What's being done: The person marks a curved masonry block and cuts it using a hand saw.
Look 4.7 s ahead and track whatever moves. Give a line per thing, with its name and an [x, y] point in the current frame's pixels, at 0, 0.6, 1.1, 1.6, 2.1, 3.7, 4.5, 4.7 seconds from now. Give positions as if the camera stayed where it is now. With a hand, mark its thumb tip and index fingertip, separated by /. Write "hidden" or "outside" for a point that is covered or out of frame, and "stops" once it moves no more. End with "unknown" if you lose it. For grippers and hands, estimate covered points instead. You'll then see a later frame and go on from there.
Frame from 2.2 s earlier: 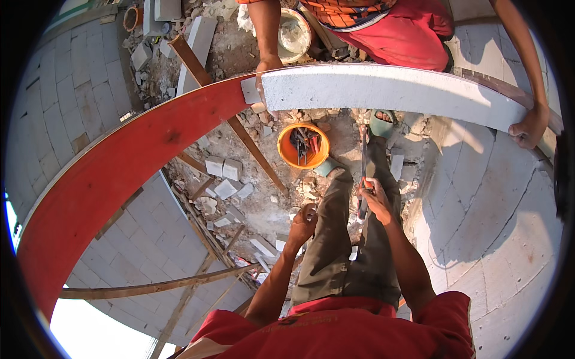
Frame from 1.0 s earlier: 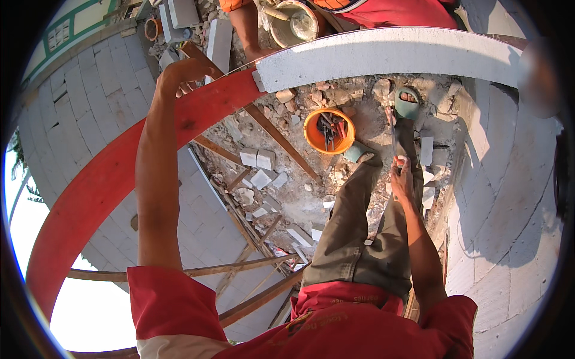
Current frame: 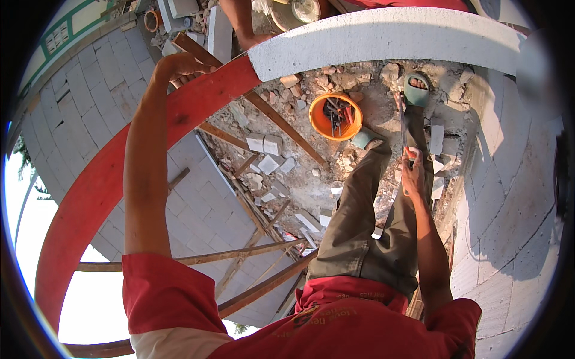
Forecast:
thin guide string: [301, 27] [299, 29] [298, 30] [283, 33] [273, 32] [356, 29] [393, 43] [384, 48]
left hand: [213, 69]/[200, 75] [213, 71]/[199, 76] [211, 72]/[199, 76] [208, 71]/[198, 76] [209, 70]/[197, 74] [205, 79]/[192, 82] [205, 82]/[193, 84] [202, 92]/[191, 92]

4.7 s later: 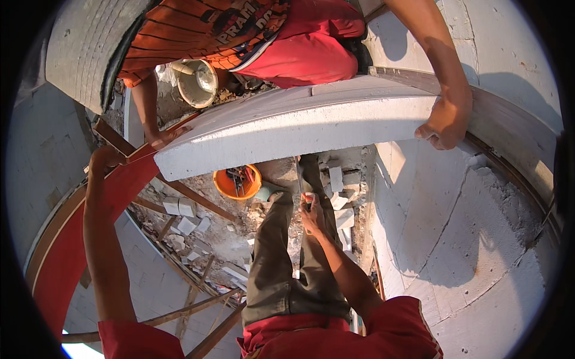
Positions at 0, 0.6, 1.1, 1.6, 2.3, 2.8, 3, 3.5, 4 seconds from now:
hand saw with orange handle: [301, 187] [312, 182] [314, 184] [309, 187] stops
thin guide string: [279, 114] [267, 117] [271, 125] [266, 131] [267, 128] [280, 124] [286, 121] [286, 121] [279, 121]
left hand: [124, 164]/[115, 164] [134, 152]/[124, 149] [135, 156]/[124, 152] [132, 161]/[121, 158] [130, 158]/[123, 154] [128, 160]/[119, 162] [131, 156]/[121, 157] stops
right hand: [300, 205]/[309, 193] [311, 203]/[317, 195] [313, 204]/[317, 196] [311, 204]/[315, 198] [310, 198]/[316, 190] [307, 203]/[312, 193] [310, 200]/[315, 192] [308, 206]/[308, 194] [309, 201]/[317, 191]

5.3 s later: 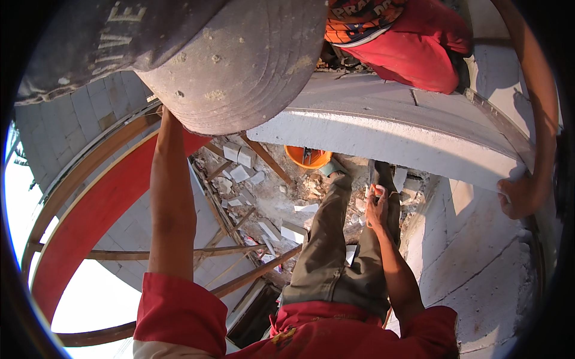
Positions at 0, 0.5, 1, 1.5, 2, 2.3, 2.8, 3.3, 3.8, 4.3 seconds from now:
thin guide string: [350, 115] [346, 110] [339, 109] [329, 98] [331, 87] [332, 86] [333, 85] [332, 87] [335, 93] [341, 101]
left hand: [206, 113]/[192, 108] [204, 112]/[189, 110] [200, 107]/[185, 107] [194, 107]/[181, 107] [202, 101]/[191, 101] [200, 103]/[187, 101] [202, 103]/[191, 101] stops

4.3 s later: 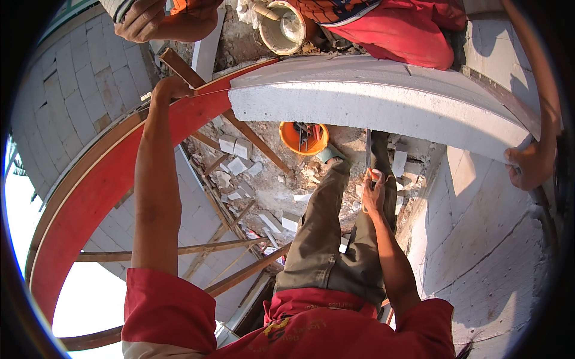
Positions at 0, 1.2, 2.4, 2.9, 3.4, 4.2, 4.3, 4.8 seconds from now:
thin guide string: [332, 82] [328, 82] [329, 83] [330, 84] [366, 94] [366, 93] [365, 94] [370, 94]

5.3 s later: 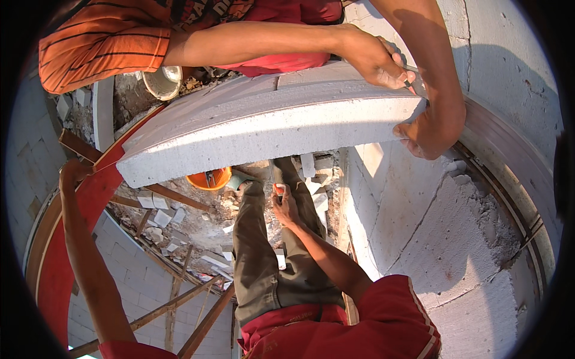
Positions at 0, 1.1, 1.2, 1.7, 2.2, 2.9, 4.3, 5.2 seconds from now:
hand saw with orange handle: [274, 180] [271, 184] [274, 182] [272, 183] [269, 185] [270, 180] [257, 175] [246, 179]
thin guide string: [252, 115] [245, 121] [249, 119] [247, 123] [243, 122] [221, 121] [105, 125] [105, 125]
left hand: [93, 176]/[82, 172] [91, 181]/[79, 180] [94, 177]/[80, 176] [89, 176]/[78, 183] [84, 178]/[77, 184] [84, 173]/[77, 173] [261, 214]/[255, 202] [246, 195]/[242, 190]
right hand: [274, 204]/[274, 193] [273, 210]/[270, 195] [275, 208]/[271, 192] [274, 206]/[271, 194] [267, 205]/[269, 191] [271, 192]/[277, 185] [262, 201]/[269, 191] [287, 195]/[294, 187]

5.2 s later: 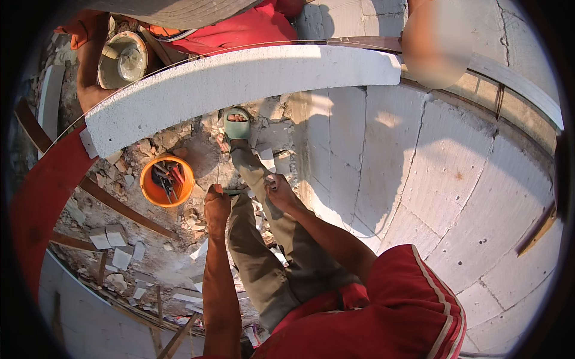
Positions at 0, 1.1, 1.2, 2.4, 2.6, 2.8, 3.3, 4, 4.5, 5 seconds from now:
hand saw with orange handle: [218, 175] [218, 175] [218, 175] [216, 194] [211, 192] [203, 192] [197, 191] [199, 176] stops
thin guide string: [216, 52] [216, 52] [216, 52] [216, 52] [216, 52] [216, 52] [216, 52] [216, 52] [154, 76] [149, 77]
left hand: [222, 192]/[216, 188] [225, 197]/[218, 190] [225, 197]/[219, 190] [219, 219]/[211, 210] [205, 226]/[203, 220] [197, 227]/[197, 226] [192, 226]/[189, 225] [146, 218]/[144, 213] [36, 148]/[25, 167] [43, 151]/[37, 161]
right hand: [265, 185]/[268, 177] [268, 190]/[271, 183] [268, 190]/[271, 183] [268, 191]/[271, 183] [269, 191]/[272, 183] [270, 191]/[273, 184] [270, 192]/[273, 185] [268, 185]/[269, 177] [257, 179]/[259, 170] [261, 182]/[262, 174]

